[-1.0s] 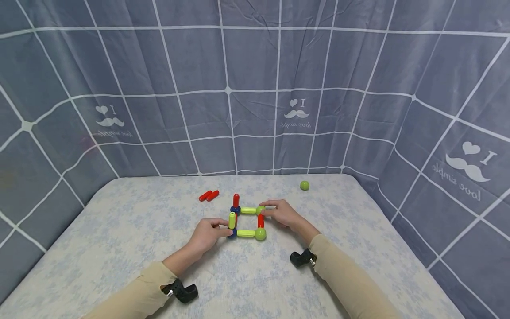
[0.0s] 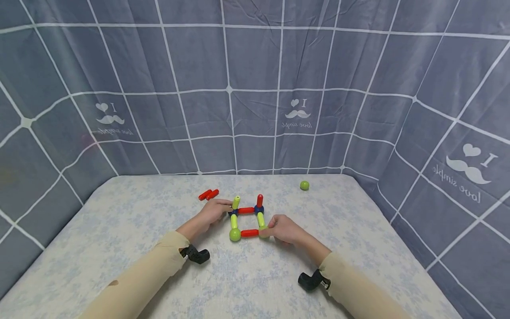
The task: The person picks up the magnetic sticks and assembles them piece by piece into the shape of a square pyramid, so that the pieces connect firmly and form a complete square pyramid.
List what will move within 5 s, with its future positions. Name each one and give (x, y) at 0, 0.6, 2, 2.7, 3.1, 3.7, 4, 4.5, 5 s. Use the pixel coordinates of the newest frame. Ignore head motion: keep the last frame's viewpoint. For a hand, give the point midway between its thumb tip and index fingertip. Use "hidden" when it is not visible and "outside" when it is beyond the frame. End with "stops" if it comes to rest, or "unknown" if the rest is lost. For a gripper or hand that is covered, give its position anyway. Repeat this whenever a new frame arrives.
left hand: (230, 207) (231, 207) (209, 195) (209, 203) stops
right hand: (262, 234) (261, 209) stops

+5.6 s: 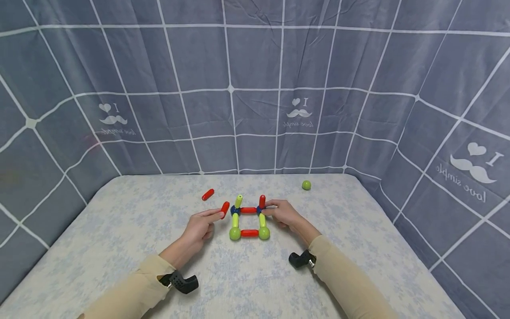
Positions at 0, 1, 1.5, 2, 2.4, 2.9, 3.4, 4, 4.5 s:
red magnetic stick: (225, 209) (236, 222) stops
left hand: (221, 213) (234, 223) (232, 226) (211, 201) (203, 194) (205, 195) (204, 197) (206, 203) (232, 232)

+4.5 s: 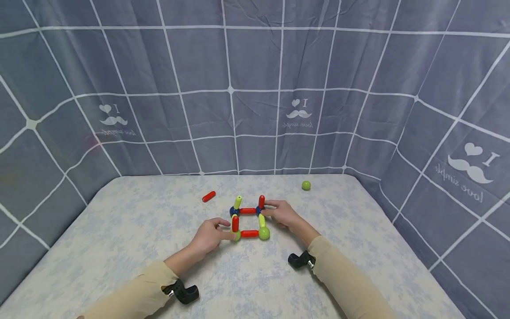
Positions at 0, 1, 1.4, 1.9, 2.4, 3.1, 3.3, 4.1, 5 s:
red magnetic stick: (235, 223) (234, 202) stops
red magnetic stick: (209, 197) (209, 197) (209, 197) (209, 197) (211, 194) (212, 194) (213, 194) (218, 203) (235, 219)
left hand: (231, 232) (230, 208) (220, 198) (209, 193) (209, 195) (210, 195) (210, 195) (216, 200) (233, 216)
right hand: (259, 208) (263, 232) (260, 207) stops

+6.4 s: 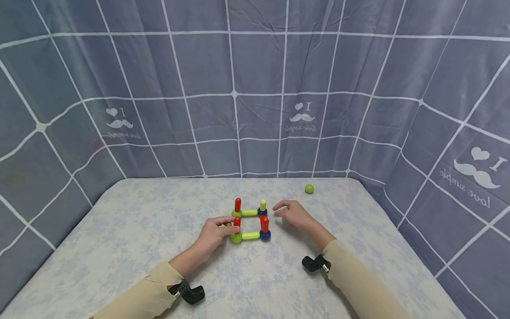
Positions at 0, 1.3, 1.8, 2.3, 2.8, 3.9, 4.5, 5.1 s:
left hand: (236, 224) (240, 222) (241, 222) (241, 221) (232, 205) (239, 209) (239, 211) (235, 211)
right hand: (269, 212) (254, 224) (254, 224) (253, 224) (261, 205) (251, 210) stops

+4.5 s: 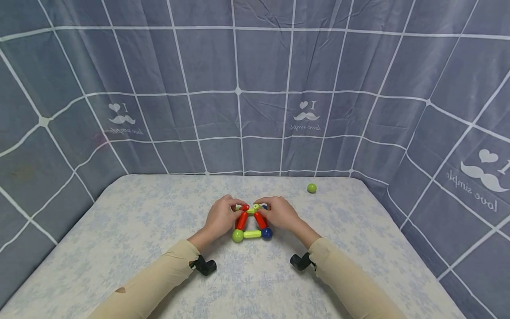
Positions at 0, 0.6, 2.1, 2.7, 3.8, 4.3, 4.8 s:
left hand: (242, 210) (238, 209) (243, 210) (239, 210) (237, 231) stops
right hand: (253, 209) (256, 207) (254, 219) (257, 216) (301, 183) (311, 180) (311, 184)

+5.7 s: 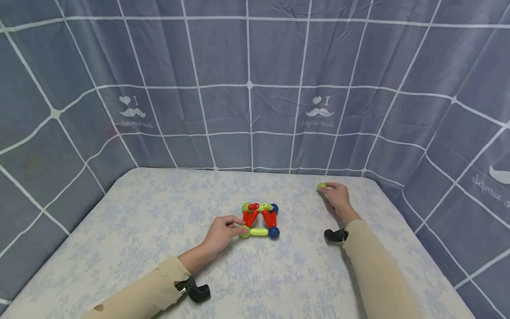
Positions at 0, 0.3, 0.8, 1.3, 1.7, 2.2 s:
green magnetic ball: (321, 188) (315, 187) (304, 187) (289, 191) (277, 197) (265, 203)
right hand: (321, 186) (314, 185) (302, 184) (287, 190) (274, 196) (261, 202)

